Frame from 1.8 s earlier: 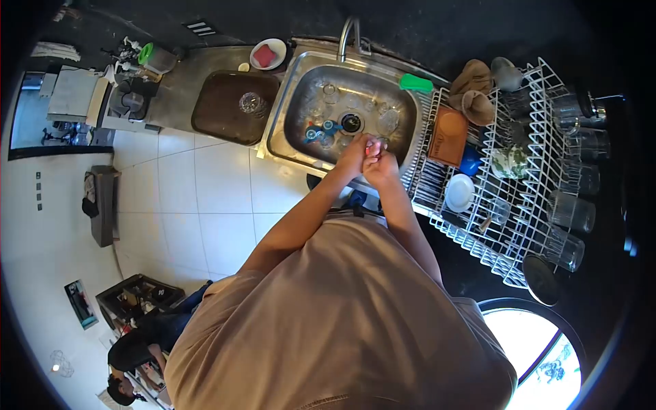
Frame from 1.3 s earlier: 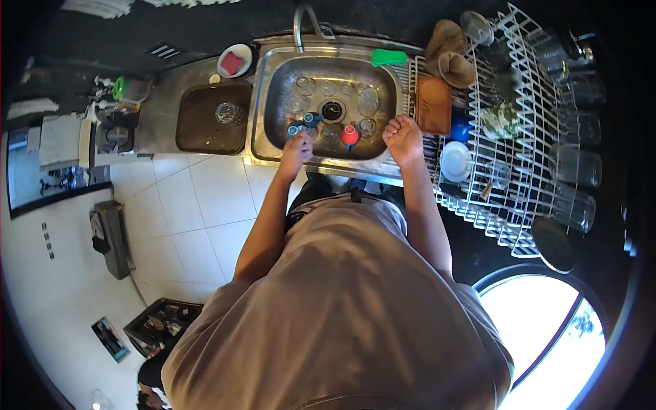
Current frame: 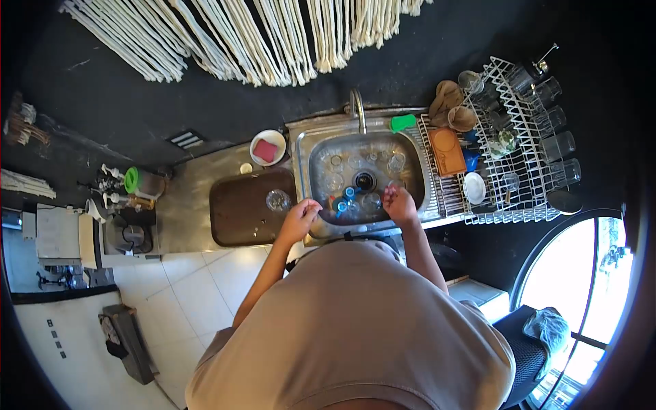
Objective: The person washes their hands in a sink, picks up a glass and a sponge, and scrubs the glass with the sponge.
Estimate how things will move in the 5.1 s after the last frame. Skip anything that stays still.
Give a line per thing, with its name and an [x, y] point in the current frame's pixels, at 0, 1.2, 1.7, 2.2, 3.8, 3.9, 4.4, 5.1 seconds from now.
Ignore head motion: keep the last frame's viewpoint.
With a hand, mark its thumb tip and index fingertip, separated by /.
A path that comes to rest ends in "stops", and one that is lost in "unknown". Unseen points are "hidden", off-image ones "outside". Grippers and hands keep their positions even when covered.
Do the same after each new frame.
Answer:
left hand: [318, 207]/[319, 210] [323, 209]/[315, 218] [329, 213]/[312, 227] [293, 216]/[266, 238] [254, 220]/[246, 244] [255, 224]/[236, 246] [256, 222]/[253, 238] [255, 231]/[239, 247]
right hand: [395, 186]/[393, 188] [406, 193]/[405, 200] [421, 196]/[425, 212] [456, 214]/[457, 233] [467, 216]/[469, 226] [471, 231]/[477, 241] [479, 231]/[480, 249] [464, 231]/[474, 243]

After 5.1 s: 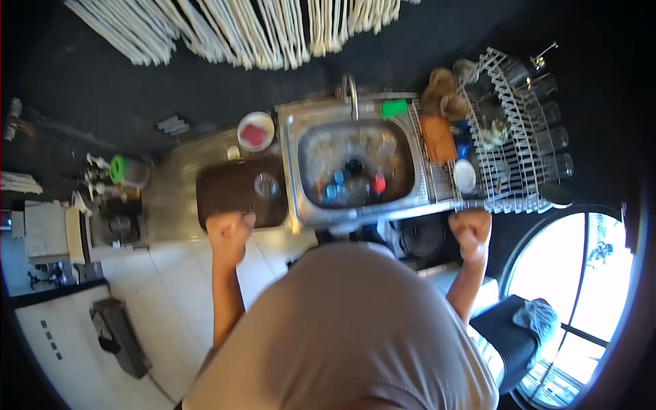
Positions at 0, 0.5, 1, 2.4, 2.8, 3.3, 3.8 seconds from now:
metal faucet handle: [339, 93] [339, 93] [339, 93] [339, 93] [339, 93] [355, 93] [346, 98]
left hand: [246, 218]/[231, 236] [327, 213]/[317, 219] [315, 261]/[309, 250] [287, 215]/[292, 223] [317, 198]/[320, 203] [366, 111]/[348, 103] [345, 108]/[341, 107]
right hand: [462, 219]/[470, 231] [385, 190]/[391, 202] [349, 205]/[348, 206] [353, 203]/[349, 200] [361, 133]/[358, 132] [355, 98]/[354, 90] [361, 109]/[358, 105]

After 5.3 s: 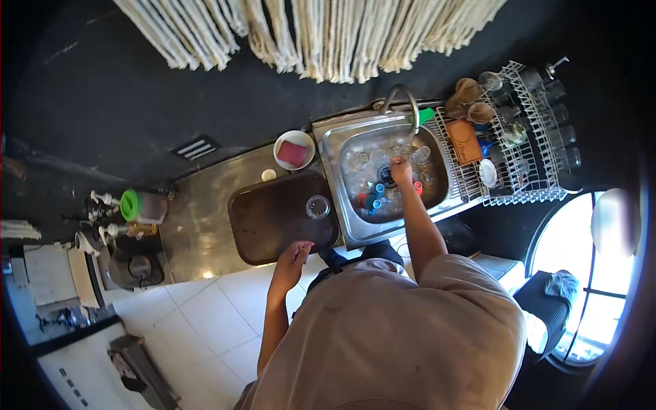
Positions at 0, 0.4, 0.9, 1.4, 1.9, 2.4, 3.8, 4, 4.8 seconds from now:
clear faceted glass: [318, 207] [318, 207] [318, 207] [318, 207] [318, 207] [318, 207] [303, 194] [306, 218] [318, 234]
left hand: [309, 248]/[313, 245] [357, 196]/[357, 193] [403, 214]/[399, 210] [420, 167]/[401, 159] [421, 121]/[407, 117] [403, 207]/[394, 205] [271, 289]/[266, 282] [271, 294]/[266, 288] [286, 281]/[281, 273]
right hand: [392, 158]/[390, 159] [407, 132]/[408, 120] [392, 111]/[390, 108] [391, 105]/[391, 105] [405, 118]/[404, 111] [431, 187]/[424, 182] [306, 183]/[308, 189] [300, 220]/[306, 202] [306, 196]/[315, 182]

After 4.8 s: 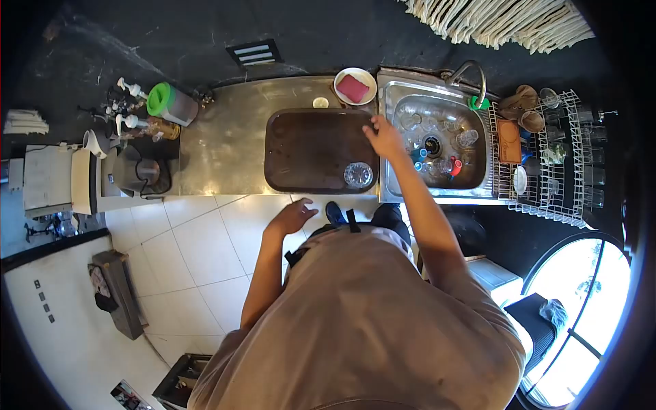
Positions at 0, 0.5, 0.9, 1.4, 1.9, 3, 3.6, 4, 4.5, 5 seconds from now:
pink sponge: [353, 88] [350, 85] [358, 80] [347, 80] hidden [485, 164] [486, 147] [491, 149] [488, 155] [492, 151]
clear drinking glass: [439, 166] [439, 166] [439, 166] [439, 166] [439, 166] [439, 165] [460, 149] [471, 148] [454, 157] [474, 150]
left hand: [316, 212]/[309, 203] [313, 225]/[308, 218] [312, 225]/[307, 217] [315, 229]/[308, 220] [319, 231]/[312, 225] [450, 174]/[450, 160] [469, 147]/[463, 142] [479, 137]/[476, 145] [463, 153]/[456, 145] [478, 137]/[480, 152]
right hand: [364, 129]/[375, 119] [355, 91]/[362, 84] [356, 75]/[360, 74] [345, 83]/[348, 79] [351, 74]/[356, 74] [493, 161]/[486, 153] [496, 153]/[492, 147] [497, 159]/[493, 148] [496, 170]/[492, 152] [501, 161]/[496, 149]

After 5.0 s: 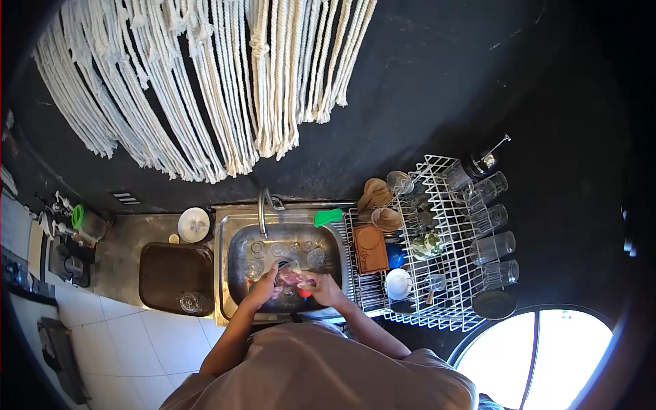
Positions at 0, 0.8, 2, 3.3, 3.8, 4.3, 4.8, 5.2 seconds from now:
left hand: [274, 265]/[285, 279] [265, 265]/[278, 275] [267, 270]/[278, 278] [270, 267]/[279, 273] [275, 271]/[280, 266] [271, 269]/[282, 277] [285, 275]/[291, 274] [274, 269]/[285, 275]
right hand: [300, 287]/[298, 274] [292, 287]/[293, 273] [289, 290]/[284, 276] [286, 290]/[280, 276] [288, 288]/[285, 275] [292, 290]/[291, 276] [303, 287]/[294, 271] [295, 291]/[294, 279]

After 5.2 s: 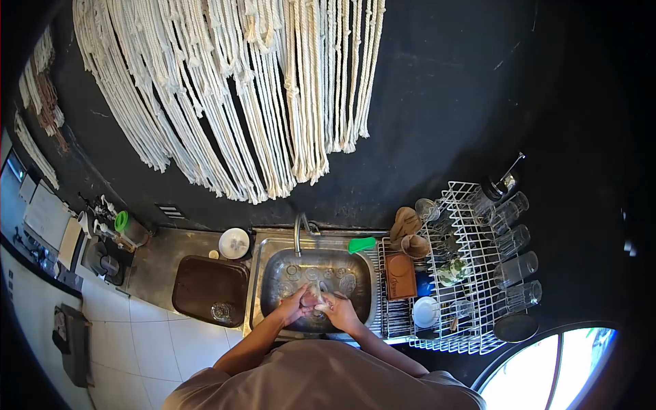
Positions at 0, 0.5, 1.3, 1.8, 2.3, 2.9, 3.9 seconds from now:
pink sponge: [311, 299] [309, 296] [300, 295] [302, 302] [308, 304] [281, 313] [279, 316]
clear drinking glass: [313, 295] [310, 292] [301, 293] [302, 299] [306, 303] [287, 308] [289, 312]
left hand: [304, 286]/[314, 293] [299, 281]/[312, 298] [291, 286]/[300, 286] [293, 287]/[308, 303] [299, 292]/[306, 302] [275, 291]/[285, 307] [278, 298]/[289, 310]
right hand: [321, 307]/[321, 296] [321, 303]/[316, 290] [305, 306]/[300, 294] [310, 310]/[310, 301] [312, 312]/[313, 303] [278, 318]/[279, 308] [282, 326]/[287, 313]

